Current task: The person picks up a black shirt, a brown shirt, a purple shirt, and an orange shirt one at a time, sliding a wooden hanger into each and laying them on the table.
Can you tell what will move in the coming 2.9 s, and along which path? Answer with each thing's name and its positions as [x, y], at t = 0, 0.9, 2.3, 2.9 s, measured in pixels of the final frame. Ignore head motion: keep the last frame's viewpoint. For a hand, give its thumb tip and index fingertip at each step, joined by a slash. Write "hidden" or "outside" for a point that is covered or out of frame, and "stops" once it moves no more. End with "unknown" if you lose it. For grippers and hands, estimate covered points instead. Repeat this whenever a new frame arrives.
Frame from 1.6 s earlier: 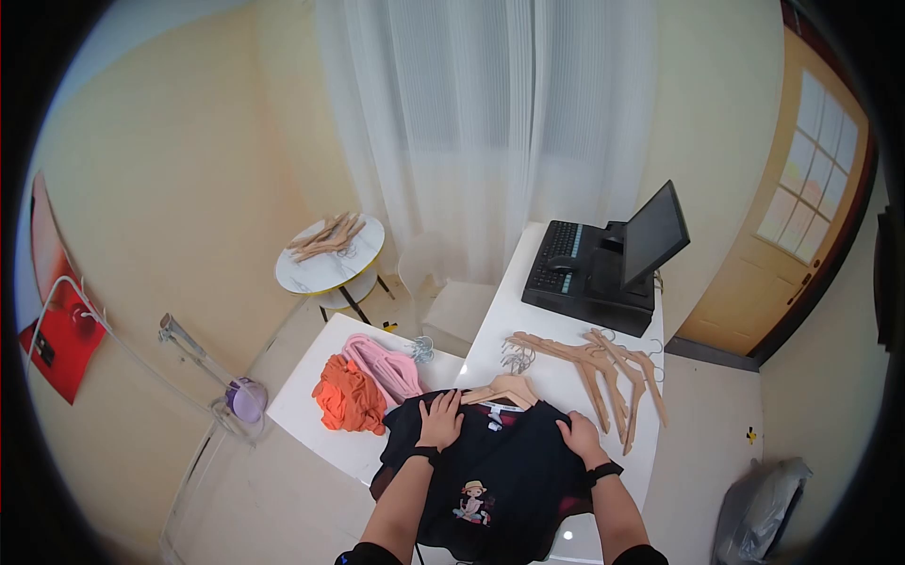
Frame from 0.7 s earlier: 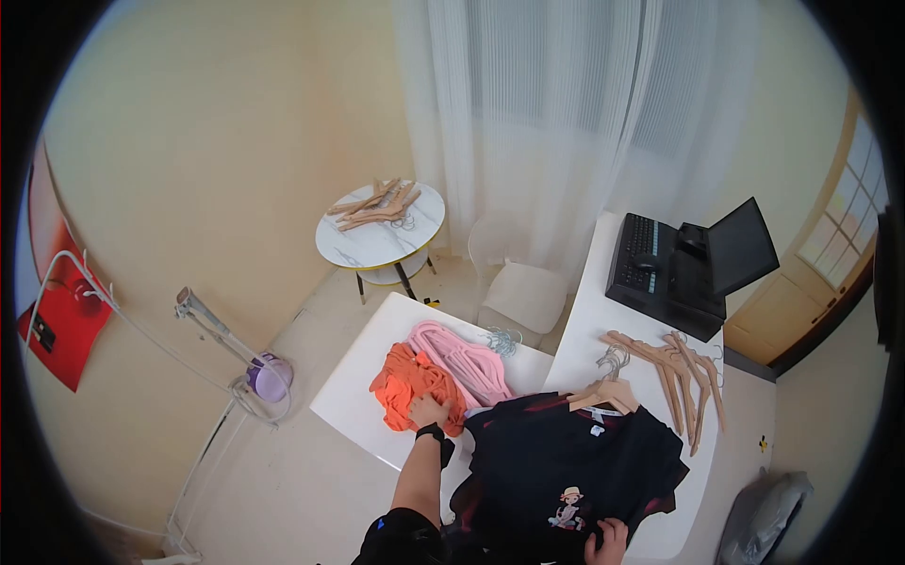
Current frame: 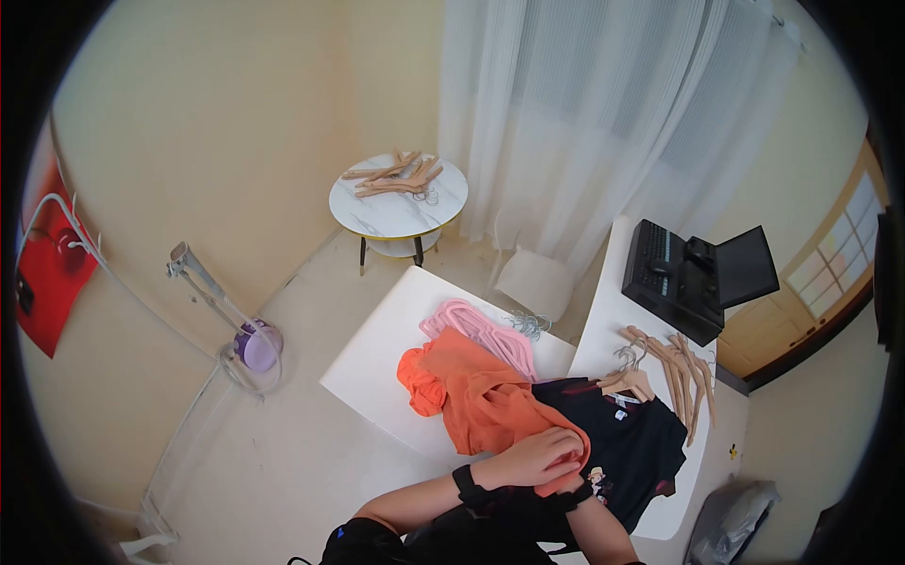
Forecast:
orange T-shirt with Wonderful logo: [498, 410] [650, 555] hidden outside
left hand: [574, 462]/[575, 453] [592, 530]/[629, 506] outside/[685, 563] outside
right hand: [526, 459]/[553, 421] [649, 540]/[682, 515] unknown

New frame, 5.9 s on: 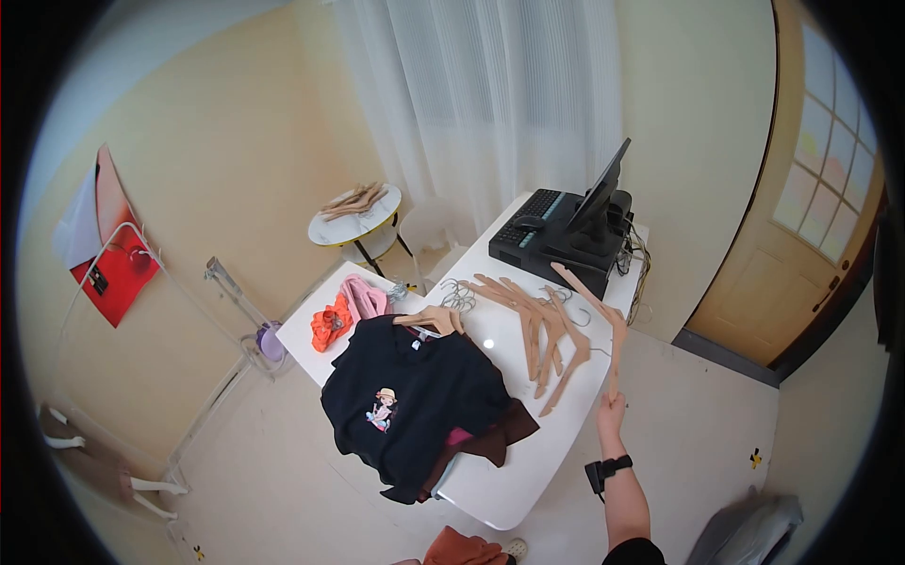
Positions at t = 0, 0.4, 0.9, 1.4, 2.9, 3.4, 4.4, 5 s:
orange T-shirt with Wonderful logo: [460, 548] [392, 546] [284, 533] [238, 510] outside outside outside outside
wooden hanger: [615, 322] [620, 417] outside outside outside [341, 550] [330, 547] [329, 551]
left hand: outside [364, 534]/[361, 530] [283, 500]/[286, 485] [272, 548]/[277, 531] outside [247, 549]/[227, 538] [276, 532]/[259, 527] [271, 529]/[257, 525]
right hand: [607, 394]/[610, 394] [646, 509]/[649, 517] outside outside [304, 548]/[313, 537] outside outside outside

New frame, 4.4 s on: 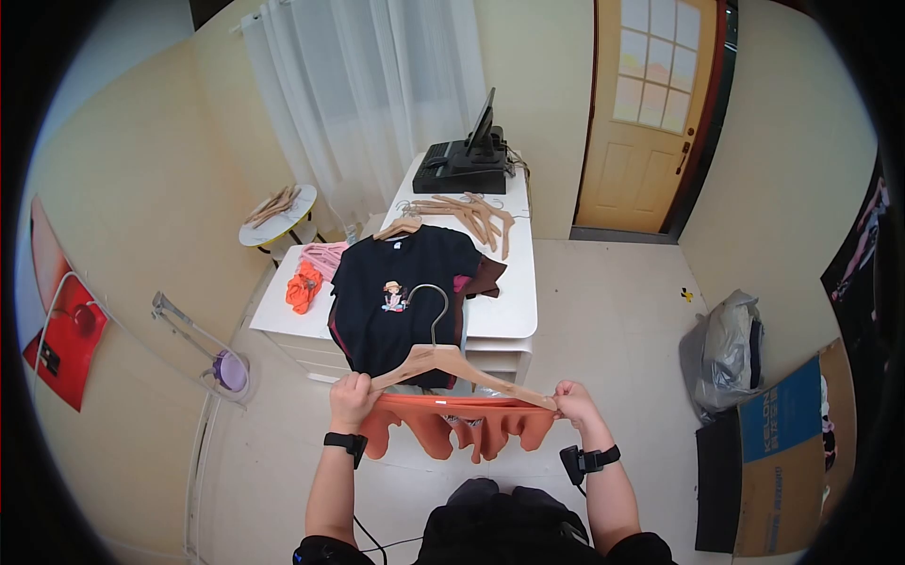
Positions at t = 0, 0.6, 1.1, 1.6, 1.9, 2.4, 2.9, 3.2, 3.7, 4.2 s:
orange T-shirt with Wonderful logo: [460, 427] [451, 434] [474, 421] [492, 414] [501, 413] [503, 407] [486, 406] [503, 398] [495, 401] [429, 402]
wooden hanger: [436, 359] [429, 391] [495, 366] [528, 349] [542, 344] [539, 342] [514, 353] [499, 373] [489, 351] [436, 342]
left hand: [382, 386]/[365, 386] [371, 398]/[358, 397] [428, 398]/[406, 396] [415, 390]/[407, 390] [440, 376]/[429, 380] [448, 369]/[416, 360] [417, 393]/[408, 396] [439, 373]/[434, 377] [437, 380]/[415, 378] [375, 370]/[357, 363]
right hand: [551, 400]/[557, 397] [540, 408]/[550, 402] [518, 386]/[536, 370] [552, 377]/[574, 375] [564, 372]/[587, 369] [561, 370]/[582, 363] [544, 374]/[567, 369] [536, 387]/[557, 376] [530, 370]/[554, 360] [473, 366]/[494, 358]

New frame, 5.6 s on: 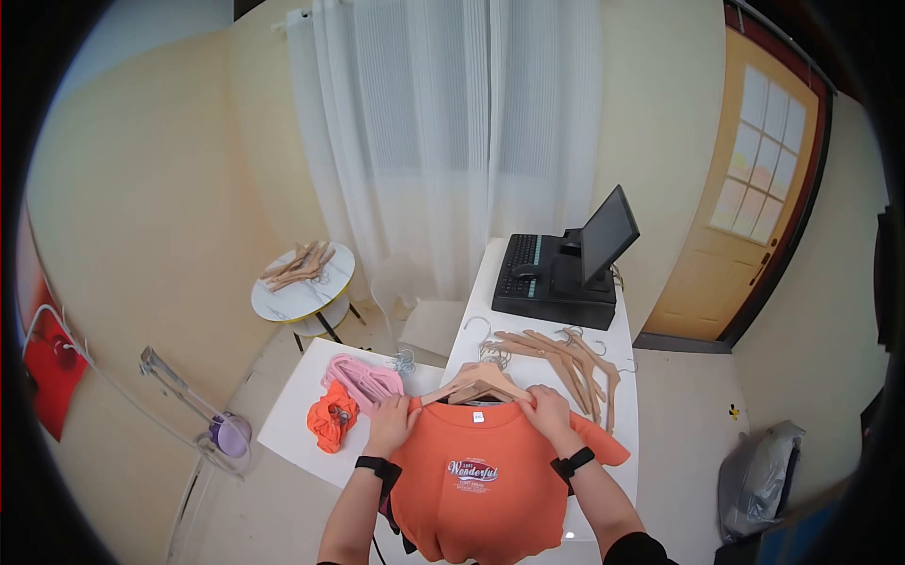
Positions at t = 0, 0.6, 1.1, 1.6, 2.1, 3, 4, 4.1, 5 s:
bright orange T-shirt with square picture: [332, 417] [332, 417] [331, 409] [296, 395] [274, 428] outside outside outside outside
left hand: [418, 410]/[409, 400] [414, 426]/[402, 411] [340, 424]/[337, 423] [276, 381]/[276, 381] [219, 420]/[221, 392] [244, 543]/[245, 546] outside outside outside
right hand: [517, 400]/[528, 393] [517, 438]/[521, 426] [471, 515]/[475, 508] [399, 486]/[401, 479] [274, 433]/[275, 419] outside outside outside outside

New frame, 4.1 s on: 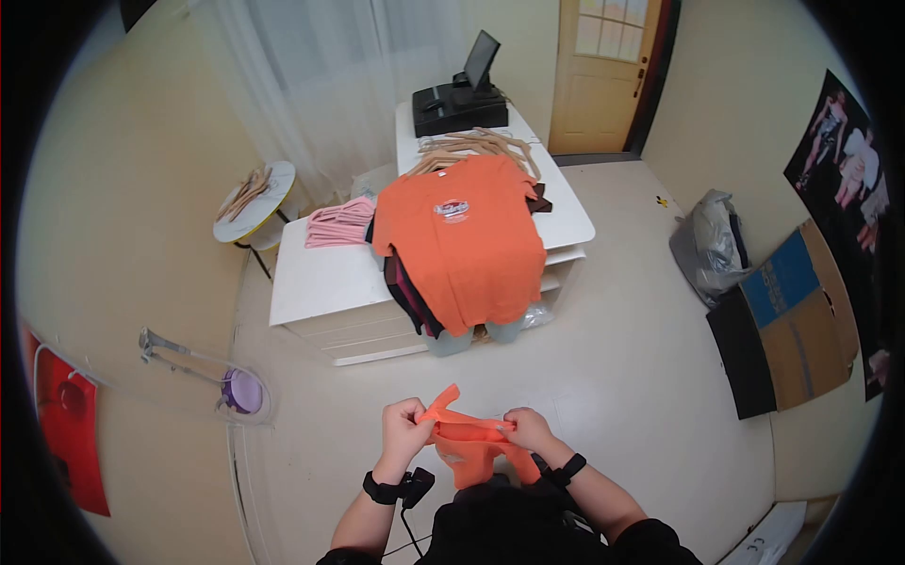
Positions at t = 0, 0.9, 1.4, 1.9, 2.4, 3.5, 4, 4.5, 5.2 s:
bright orange T-shirt with square picture: [474, 445] [612, 312] [597, 213] [561, 174] [562, 164] [562, 221] [605, 229] [698, 211] [528, 321]
wooden hanger: [523, 147] [523, 147] [523, 147] [522, 147] [532, 145] [623, 225] [643, 236] [637, 240] [539, 264]
left hand: [428, 415]/[415, 425] [544, 321]/[540, 320] [558, 240]/[554, 237] [559, 224]/[553, 217] [551, 213]/[550, 210] [511, 216]/[501, 212] [561, 221]/[544, 212] [655, 209]/[647, 191] [503, 302]/[489, 292]
right hand: [502, 428]/[506, 424] [646, 311]/[643, 310] [602, 224]/[604, 227] [532, 164]/[536, 165] [539, 155]/[541, 158] [665, 215]/[669, 216] [681, 246]/[681, 244] [672, 260]/[671, 258] [531, 324]/[536, 307]

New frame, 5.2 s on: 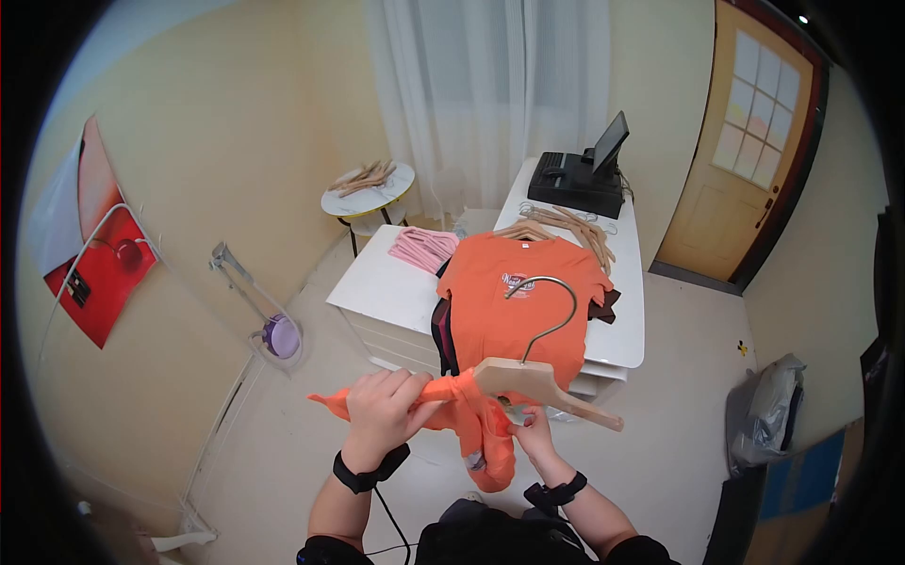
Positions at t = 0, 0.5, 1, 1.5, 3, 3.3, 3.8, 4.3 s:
bright orange T-shirt with square picture: [467, 421] [426, 416] [464, 388] [505, 357] [513, 284] [504, 278] [504, 248] [515, 281]
wooden hanger: [518, 379] [418, 372] [450, 335] [492, 305] [539, 225] [524, 215] [512, 170] [527, 206]
left hand: [437, 396]/[425, 382] [380, 404]/[368, 394] [409, 379]/[399, 372] [457, 357]/[446, 350] [467, 262]/[459, 254] [461, 266]/[449, 256] [464, 212]/[458, 205] [486, 239]/[483, 229]
right hand: [510, 422]/[525, 410] [547, 401]/[551, 408] [567, 372]/[575, 379] [580, 345]/[588, 349] [563, 286]/[576, 284] [551, 272]/[565, 269] [548, 212]/[563, 216] [554, 240]/[565, 232]

